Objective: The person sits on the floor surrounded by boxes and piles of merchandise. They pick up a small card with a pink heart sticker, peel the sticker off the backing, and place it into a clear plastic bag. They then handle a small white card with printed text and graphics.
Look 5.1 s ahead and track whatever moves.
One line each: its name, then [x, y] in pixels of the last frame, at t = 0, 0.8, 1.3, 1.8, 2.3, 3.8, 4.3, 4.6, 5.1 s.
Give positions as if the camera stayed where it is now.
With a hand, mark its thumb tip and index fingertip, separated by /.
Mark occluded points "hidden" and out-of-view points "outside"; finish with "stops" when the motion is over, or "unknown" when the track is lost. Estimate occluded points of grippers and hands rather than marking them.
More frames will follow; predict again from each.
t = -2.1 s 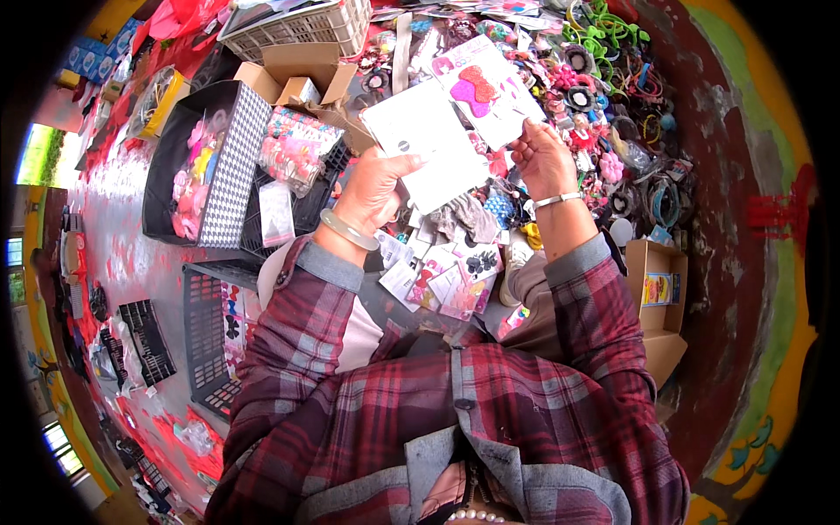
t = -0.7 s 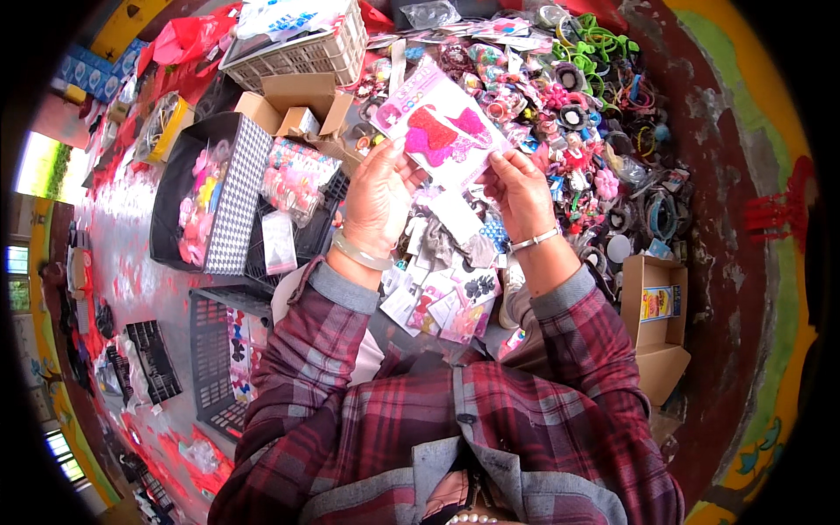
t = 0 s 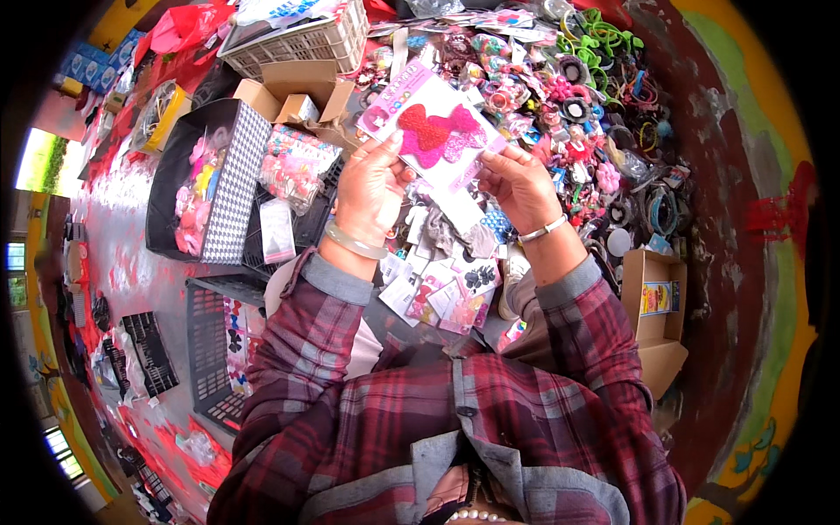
clear packet of pink and red glitter bows: [433, 129] [434, 134] [426, 135] [390, 131] [401, 136] [402, 137] [402, 137] [401, 137] [415, 140]
left hand: [394, 134]/[402, 131] [393, 138]/[398, 136] [382, 134]/[407, 127] [396, 134]/[409, 112] [403, 140]/[424, 119] [407, 143]/[426, 119] [404, 141]/[427, 122] [403, 138]/[425, 119] [429, 153]/[441, 132]
right hand: [489, 153]/[481, 149] [489, 154]/[483, 154] [487, 163]/[487, 150] [480, 171]/[481, 146] [454, 185]/[468, 158] [471, 190]/[471, 177] [470, 181]/[474, 168] [469, 181]/[468, 169] [475, 195]/[476, 196]

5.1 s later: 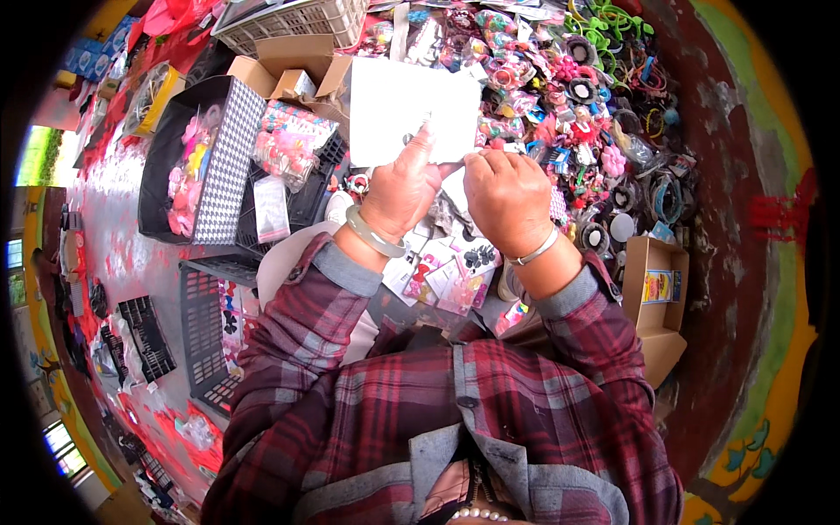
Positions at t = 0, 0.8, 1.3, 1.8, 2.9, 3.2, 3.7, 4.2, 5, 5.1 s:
clear packet of pink and red glitter bows: [413, 112] [408, 107] [398, 113] [415, 119] [445, 124] [475, 161] [472, 195] [472, 215] [492, 191] [491, 183]
left hand: [428, 125]/[442, 104] [418, 116]/[440, 98] [399, 115]/[420, 100] [414, 119]/[446, 110] [447, 129]/[488, 149] [483, 164]/[469, 140] [469, 177]/[481, 170] [476, 192]/[487, 187] [444, 144]/[460, 152] [431, 137]/[449, 142]
right hand: [477, 171]/[479, 172] [477, 156]/[475, 152] [472, 152]/[473, 154] [466, 149]/[463, 141] [496, 136]/[493, 137] [496, 132]/[491, 142] [491, 162]/[491, 168] [493, 168]/[497, 178] [537, 112]/[527, 107] [533, 118]/[528, 104]

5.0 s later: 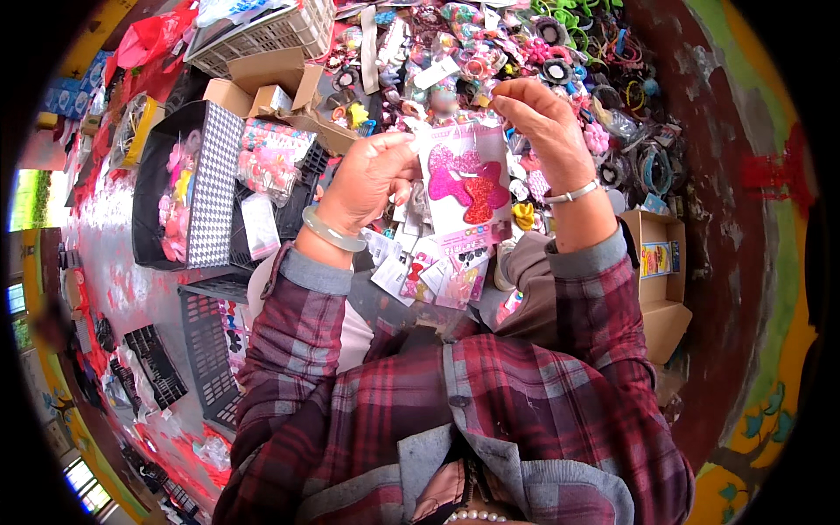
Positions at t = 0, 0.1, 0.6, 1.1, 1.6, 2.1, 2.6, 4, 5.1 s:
clear packet of pink and red glitter bows: [466, 184] [464, 175] [467, 184] [477, 192] [450, 182] [447, 181] [457, 178] [452, 175] [417, 145]
left hand: [413, 142]/[430, 148] [398, 138]/[417, 140] [404, 148]/[423, 150] [416, 150]/[433, 146] [389, 129]/[409, 119] [380, 128]/[399, 118] [413, 145]/[420, 137] [410, 146]/[413, 135] [367, 118]/[370, 114]
right hand: [502, 98]/[493, 94] [499, 105]/[495, 91] [487, 121]/[479, 116] [485, 126]/[476, 126] [490, 119]/[476, 117] [486, 134]/[473, 129] [484, 123]/[480, 134] [483, 133]/[480, 119] [467, 142]/[466, 157]

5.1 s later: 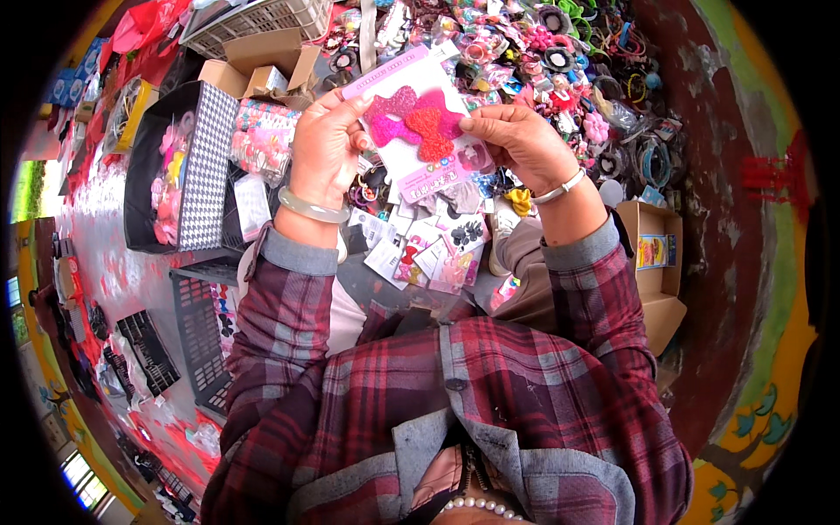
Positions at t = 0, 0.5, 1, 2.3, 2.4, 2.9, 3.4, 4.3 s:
clear packet of pink and red glitter bows: [415, 123] [403, 109] [407, 100] [405, 84] [404, 90] [365, 83] [369, 89] [387, 88]
left hand: [364, 95]/[367, 91] [339, 86]/[348, 80] [400, 112]/[410, 90] [408, 105]/[423, 96] [419, 117]/[428, 103] [401, 104]/[397, 89] [411, 106]/[400, 89] [420, 111]/[414, 93]
right hand: [467, 121]/[465, 136] [466, 134]/[470, 142] [471, 135]/[468, 135] [485, 99]/[472, 104] [481, 100]/[469, 108] [455, 111]/[459, 106] [434, 119]/[445, 122] [449, 122]/[449, 129]

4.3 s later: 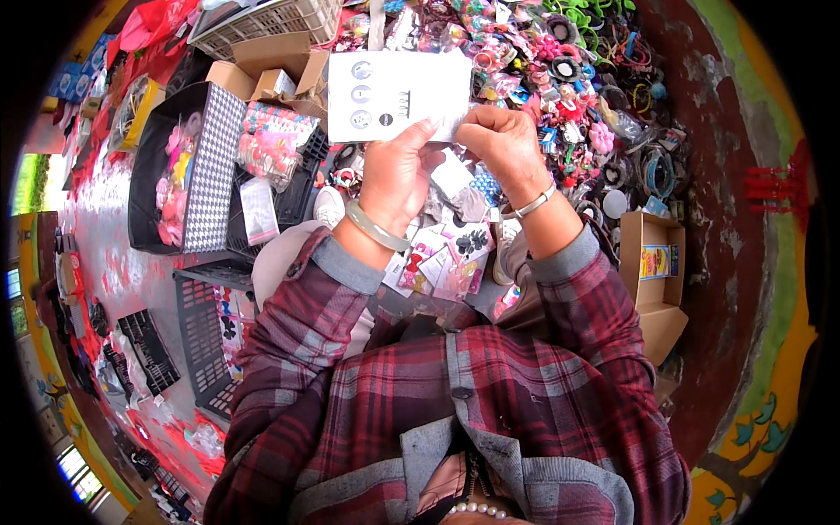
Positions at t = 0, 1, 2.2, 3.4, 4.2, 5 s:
clear packet of pink and red glitter bows: [399, 97] [393, 95] [384, 91] [396, 91] [410, 90] [382, 91]
left hand: [432, 122]/[426, 103] [419, 120]/[418, 110] [413, 113]/[414, 92] [421, 117]/[429, 96] [433, 123]/[439, 102] [409, 112]/[421, 95]
right hand: [460, 133]/[459, 139] [463, 137]/[463, 142] [458, 123]/[458, 122] [478, 103]/[474, 107] [491, 99]/[490, 98] [507, 86]/[497, 84]

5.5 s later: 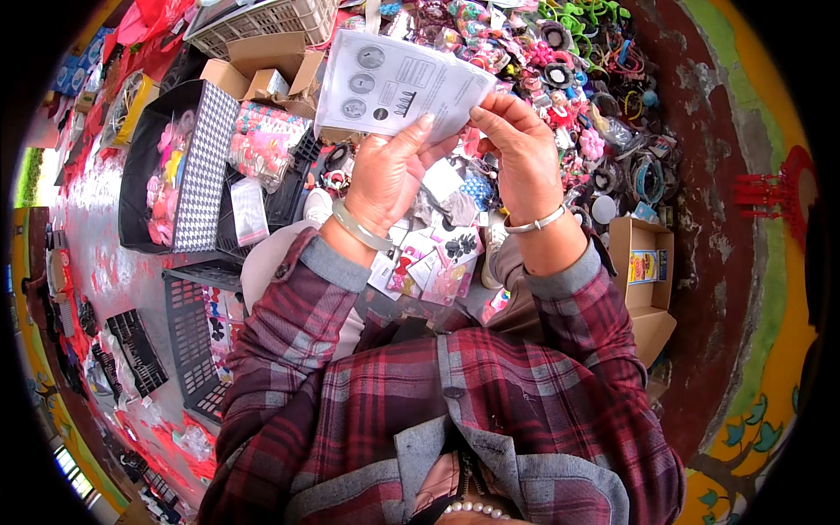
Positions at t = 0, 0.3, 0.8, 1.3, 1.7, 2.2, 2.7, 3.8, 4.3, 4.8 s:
clear packet of pink and red glitter bows: [400, 89] [414, 84] [387, 101] [374, 95] [377, 98] [378, 100] [380, 105] [386, 115] [406, 121] [403, 121]
left hand: [425, 118]/[434, 96] [421, 115]/[440, 104] [352, 83]/[387, 65] [352, 85]/[381, 65] [355, 84]/[390, 67] [351, 84]/[389, 65] [355, 86]/[390, 69] [362, 92]/[384, 77] [390, 106]/[407, 98] [383, 106]/[406, 94]
right hand: [478, 112]/[478, 101] [474, 119]/[481, 106] [439, 157]/[426, 141] [442, 150]/[410, 118] [445, 155]/[417, 119] [448, 157]/[420, 131] [444, 166]/[419, 147] [442, 170]/[408, 139] [442, 169]/[423, 122] [434, 171]/[411, 130]

